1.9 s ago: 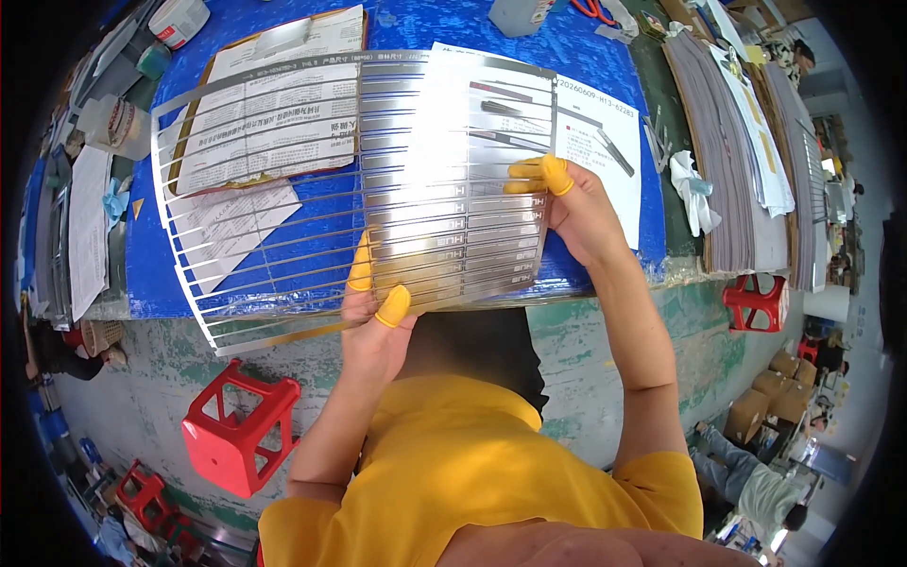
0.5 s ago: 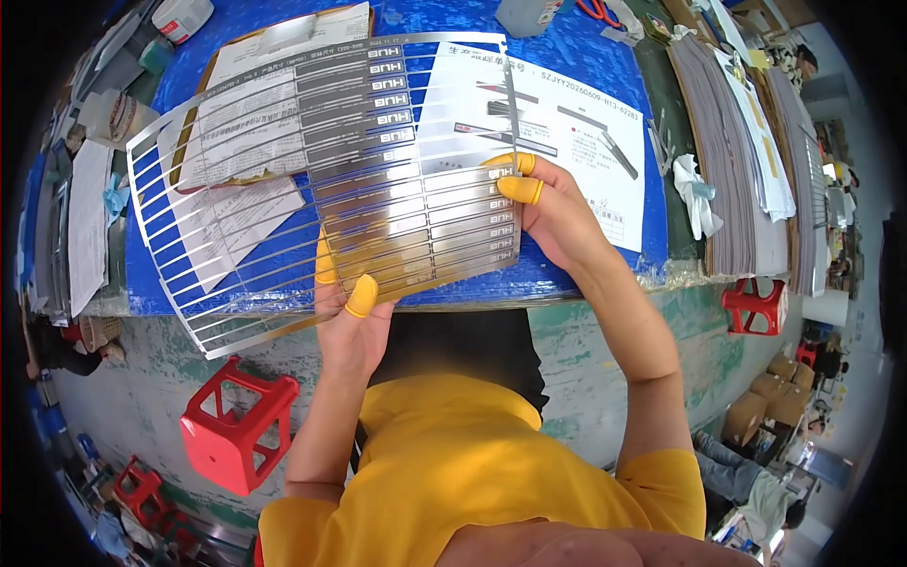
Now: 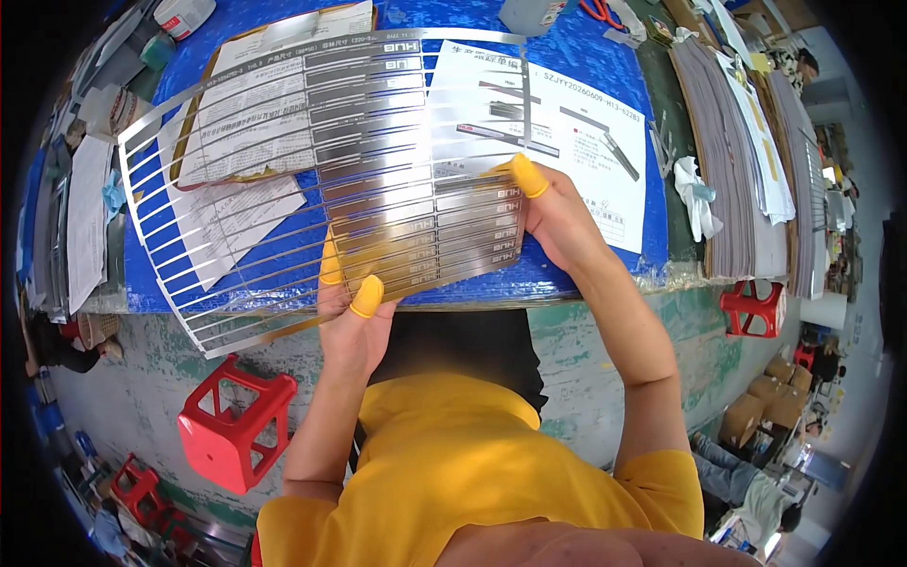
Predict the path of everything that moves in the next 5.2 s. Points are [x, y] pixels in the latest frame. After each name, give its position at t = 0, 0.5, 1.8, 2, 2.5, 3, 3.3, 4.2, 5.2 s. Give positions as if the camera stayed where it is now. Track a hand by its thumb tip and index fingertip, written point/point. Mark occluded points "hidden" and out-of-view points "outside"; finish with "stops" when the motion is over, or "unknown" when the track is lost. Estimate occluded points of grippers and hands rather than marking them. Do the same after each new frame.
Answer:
thin metal HUB strip: [476, 169] [485, 172] [486, 171] [483, 169] [508, 137] [518, 116] hidden hidden hidden
thin metal HUB strip: [478, 184] [483, 187] [484, 189] [482, 186] [461, 177] [460, 179] [460, 180] [467, 175] [475, 180]
right hand: [513, 164]/[486, 168] [507, 185]/[481, 177] [509, 181]/[487, 174] [506, 184]/[486, 179] [546, 159]/[543, 145] [546, 121]/[543, 105] [509, 182]/[494, 164] [509, 173]/[482, 168] [501, 187]/[483, 178]

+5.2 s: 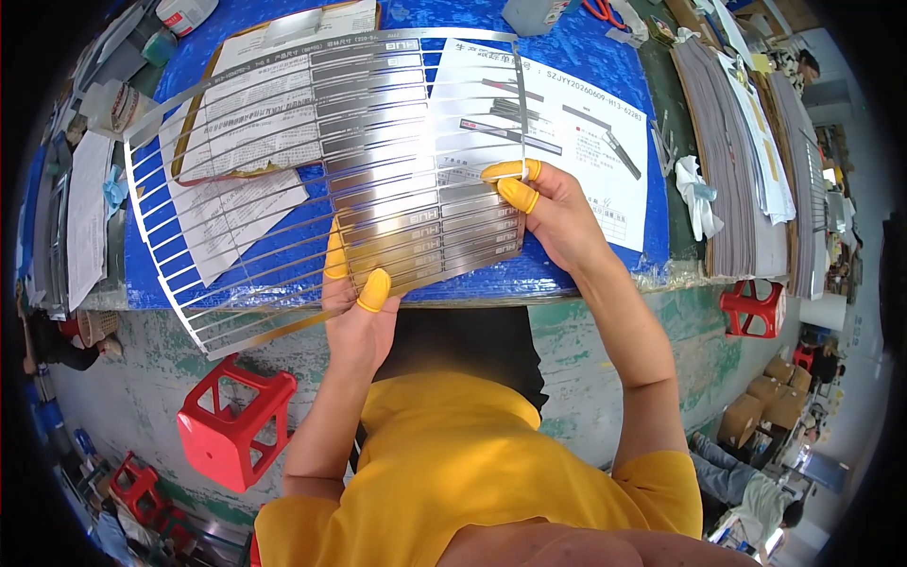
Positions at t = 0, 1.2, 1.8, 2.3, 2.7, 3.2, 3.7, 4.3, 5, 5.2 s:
slotted metal sheet with HUB strips: [329, 179] [314, 177] [316, 176] [318, 174] [320, 176] [322, 175] [311, 170] [316, 174] [308, 178] [308, 177]
thin metal HUB strip: [479, 177] [522, 122] hidden hidden hidden hidden hidden hidden hidden hidden
thin metal HUB strip: [480, 193] [471, 189] [476, 191] [477, 192] [477, 193] [478, 190] [478, 184] [481, 187] [516, 124] [515, 119]
thin metal HUB strip: hidden [473, 206] [478, 206] [476, 204] [479, 212] [478, 207] [474, 200] [479, 200] [516, 133] [515, 128]
right hand: [505, 185]/[487, 175] [550, 145]/[548, 122] [509, 190]/[491, 171] [499, 199]/[482, 192] [506, 197]/[483, 193] [504, 196]/[482, 189] [520, 178]/[503, 174] [521, 192]/[514, 176] [549, 138]/[552, 128] [548, 126]/[554, 117]

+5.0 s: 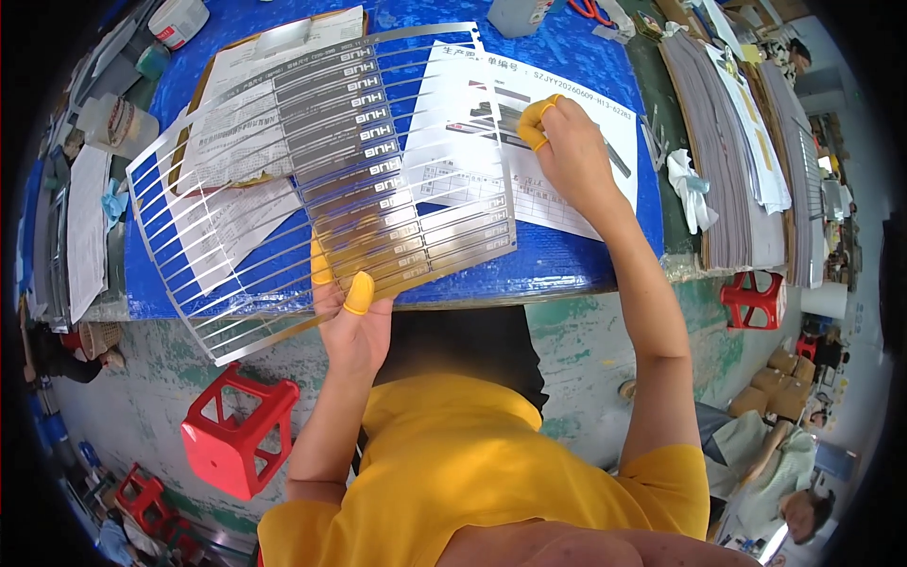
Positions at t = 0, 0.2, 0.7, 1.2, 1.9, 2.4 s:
right hand: [538, 137]/[540, 127] [537, 125]/[541, 116] [492, 203]/[476, 189] [495, 205]/[476, 181] [485, 209]/[467, 196] [496, 207]/[469, 196]

